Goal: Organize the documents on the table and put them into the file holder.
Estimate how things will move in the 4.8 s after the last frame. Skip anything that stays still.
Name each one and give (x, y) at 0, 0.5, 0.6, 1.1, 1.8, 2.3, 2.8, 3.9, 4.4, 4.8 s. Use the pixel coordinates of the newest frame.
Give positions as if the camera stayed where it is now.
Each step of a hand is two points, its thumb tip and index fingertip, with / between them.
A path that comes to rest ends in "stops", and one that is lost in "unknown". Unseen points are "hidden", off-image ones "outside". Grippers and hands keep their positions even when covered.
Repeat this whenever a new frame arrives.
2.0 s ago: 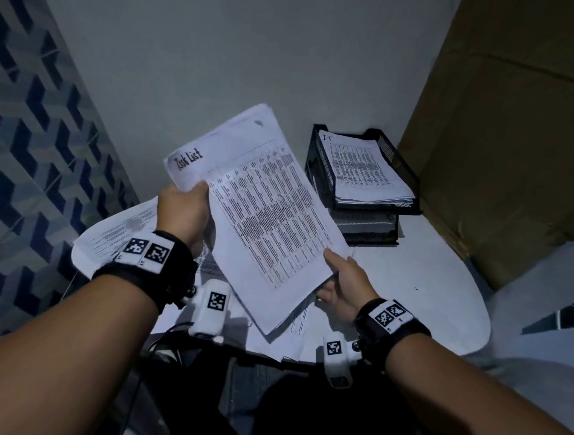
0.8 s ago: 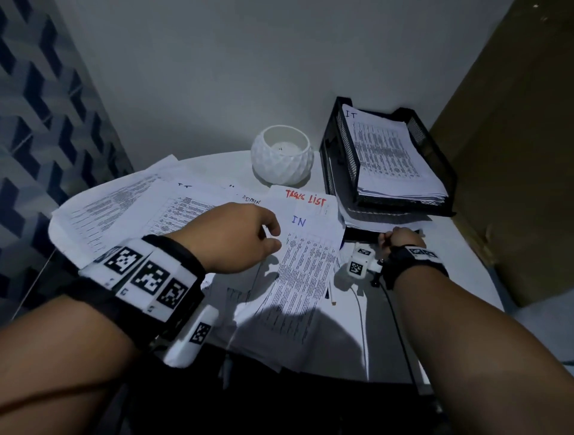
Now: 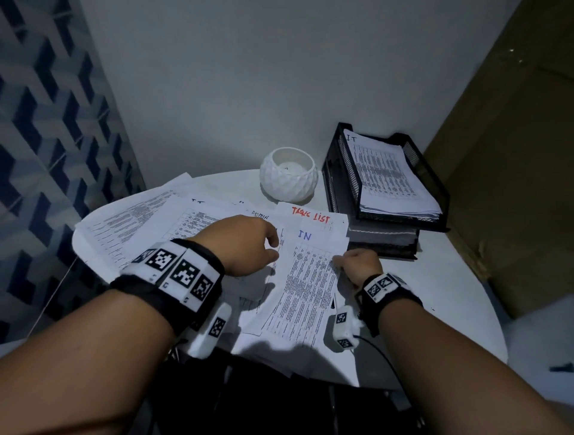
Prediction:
papers headed ADMIN and red TASK LIST: (309, 278) (306, 280) (307, 278) (371, 264) (375, 274) (374, 280) (373, 282) (359, 341) (337, 332) (339, 336)
sheet headed ADMIN in black: (260, 215) (260, 215) (260, 215) (260, 215) (169, 289) (179, 294) (275, 239) (357, 250) (350, 249) (349, 252)
printed sheet headed IT: (242, 291) (242, 291) (242, 291) (242, 291) (242, 291) (242, 291) (216, 241) (205, 234) (198, 233) (203, 237)
left hand: (278, 251)/(277, 243) (265, 245)/(264, 238) (264, 242)/(263, 235) (265, 241)/(264, 237) (282, 319)/(259, 306) (269, 312)/(257, 316) (281, 209)/(275, 222) (285, 251)/(282, 254) (246, 271)/(229, 245) (228, 260)/(230, 253)
right hand: (331, 259)/(337, 268) (321, 278)/(334, 286) (324, 273)/(333, 279) (404, 239)/(403, 238) (404, 246)/(395, 235) (396, 257)/(388, 246) (400, 261)/(388, 247) (392, 265)/(387, 256) (379, 262)/(376, 253) (380, 264)/(376, 254)

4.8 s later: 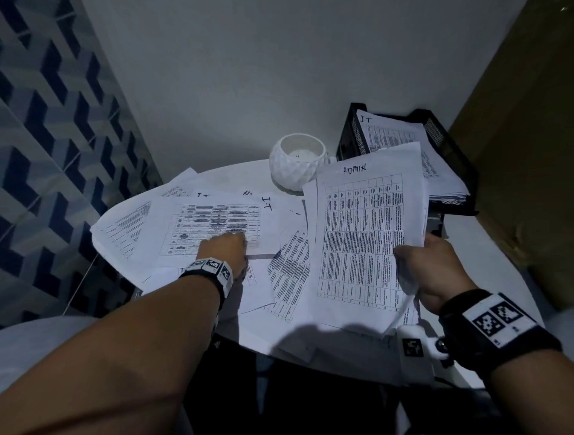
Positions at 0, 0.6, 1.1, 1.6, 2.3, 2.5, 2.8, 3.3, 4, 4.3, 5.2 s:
sheet headed ADMIN in black: (363, 240) (384, 158) (381, 160) (378, 163) (407, 156) hidden hidden hidden hidden hidden hidden
printed sheet headed IT: (211, 230) (357, 245) (356, 258) (354, 260) (379, 267) hidden hidden hidden hidden hidden hidden
printed papers headed IT: (253, 287) (253, 287) (253, 287) (212, 249) (341, 177) (372, 219) (370, 213) (339, 179) (300, 225) (305, 223) (303, 209)
left hand: (238, 252)/(240, 245) (381, 205)/(383, 230) (293, 235)/(291, 237) (272, 285)/(247, 249) (354, 232)/(355, 209) (386, 279)/(382, 265) (373, 237)/(365, 232) (283, 176)/(273, 168) (259, 196)/(261, 171) (261, 194)/(265, 183) (258, 179)/(267, 185)
right hand: (395, 252)/(390, 241) (385, 244)/(374, 225) (393, 248)/(384, 230) (388, 248)/(380, 234) (386, 243)/(373, 230) (424, 199)/(382, 203) (391, 231)/(381, 206) (374, 201)/(371, 195) (356, 215)/(353, 196) (355, 211)/(347, 197) (358, 228)/(350, 209)

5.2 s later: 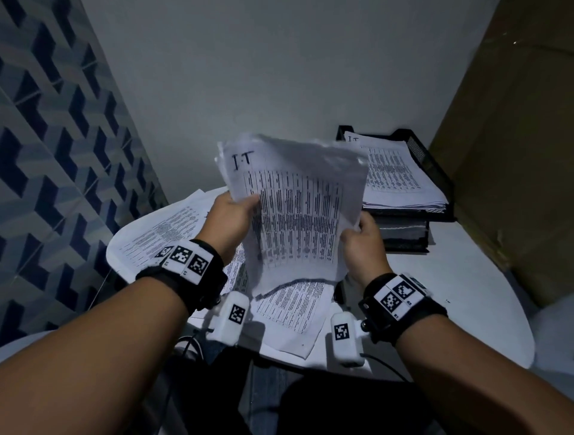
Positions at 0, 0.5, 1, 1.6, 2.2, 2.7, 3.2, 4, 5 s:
printed papers headed IT: (296, 220) (268, 200) (283, 234) (353, 233) (375, 219) (376, 226) stops
printed sheet headed I.T: (294, 309) (294, 309) (294, 309) (294, 309) (294, 309) (294, 309) (294, 309) (266, 277) (298, 244)
printed sheet headed IT: (215, 223) (215, 223) (215, 223) (215, 223) (215, 223) (215, 223) (215, 223) (215, 223) (228, 258)
left hand: (257, 195)/(265, 200) (223, 179)/(233, 182) (249, 204)/(249, 210) (295, 231)/(291, 239) (276, 245)/(282, 247) (271, 234)/(277, 239) (257, 232)/(264, 237) (250, 227)/(251, 236) (217, 275)/(189, 261)
right hand: (345, 235)/(338, 219) (345, 253)/(347, 252) (346, 272)/(338, 261) (390, 284)/(383, 275) (401, 234)/(398, 230) (368, 242)/(366, 247) (327, 286)/(336, 295) (329, 274)/(334, 271) (361, 252)/(349, 251)

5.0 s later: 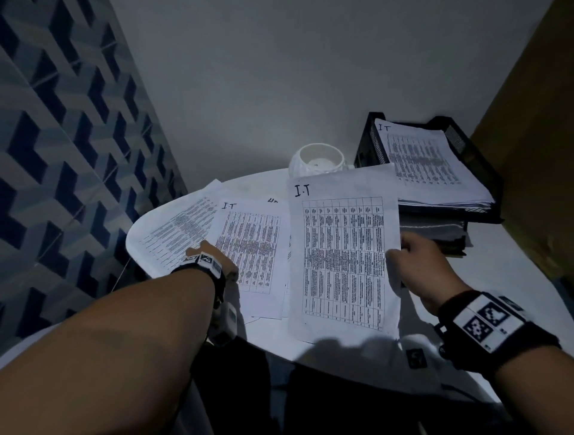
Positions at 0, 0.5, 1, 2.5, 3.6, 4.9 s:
printed sheet headed I.T: (343, 260) (342, 262) (342, 260) (362, 261) (362, 259) hidden
unlabelled printed sheet: (179, 231) (179, 231) (179, 231) (189, 232) (278, 200) (355, 270)
printed papers headed HR: (276, 201) (276, 201) (276, 201) (276, 201) (276, 201) (273, 260)
left hand: (235, 269)/(207, 254) (232, 261)/(205, 252) (225, 261)/(212, 262) (255, 237)/(253, 236) (288, 210)/(294, 211) (261, 255)/(233, 243)
right hand: (393, 255)/(381, 253) (394, 259)/(379, 257) (394, 259)/(378, 254) (413, 263)/(405, 254) (407, 262)/(402, 252) (398, 255)/(392, 246)

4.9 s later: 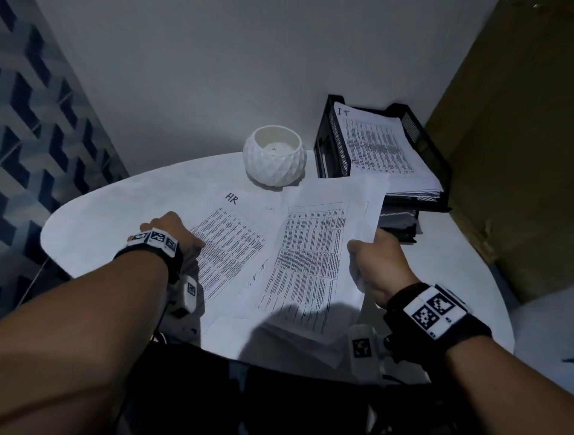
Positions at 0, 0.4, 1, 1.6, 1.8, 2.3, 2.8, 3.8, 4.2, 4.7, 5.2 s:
unlabelled printed sheet: (309, 262) (316, 256) (320, 260) (312, 261) (311, 259) (313, 260) (332, 251) (411, 160) hidden hidden hidden
printed papers headed HR: (226, 251) (234, 241) (247, 246) (234, 249) (229, 248) (235, 251) (228, 199) (348, 267) (274, 212) (154, 292) (165, 299)
left hand: (210, 247)/(180, 235) (206, 242)/(202, 240) (221, 240)/(213, 236) (203, 238)/(188, 222) (201, 243)/(195, 239) (200, 237)/(197, 242) (195, 185)/(187, 182) (259, 192)/(254, 178) (227, 189)/(224, 166) (192, 188)/(191, 170) (209, 192)/(212, 177)
right hand: (352, 246)/(345, 237) (358, 244)/(349, 230) (361, 246)/(354, 239) (356, 249)/(351, 245) (354, 244)/(348, 237) (361, 247)/(353, 242) (376, 233)/(364, 216) (398, 193)/(355, 189) (322, 199)/(318, 192) (278, 221)/(284, 206) (288, 225)/(284, 201)

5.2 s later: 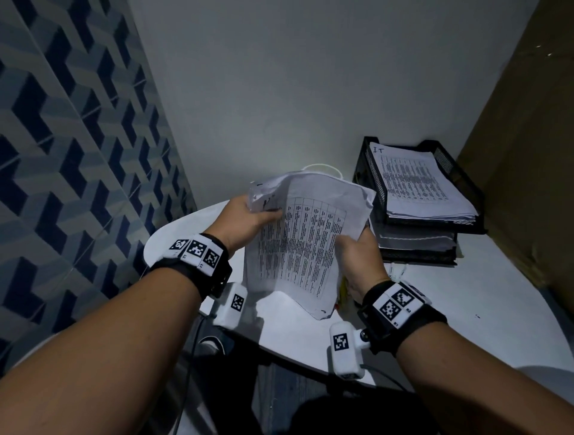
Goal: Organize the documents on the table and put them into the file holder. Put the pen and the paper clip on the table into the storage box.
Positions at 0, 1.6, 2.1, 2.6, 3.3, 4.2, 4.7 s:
printed papers headed HR: (303, 244) hidden hidden (388, 234) hidden (406, 238) (406, 238)
round white textured storage pot: (322, 170) (322, 170) (322, 170) (322, 170) (295, 181) (297, 204) (304, 246)
left hand: (279, 214)/(281, 203) (314, 241)/(310, 241) (335, 244)/(331, 236) (316, 237)/(314, 230) (286, 227)/(291, 214) (286, 217)/(297, 194) (288, 268)/(288, 264)

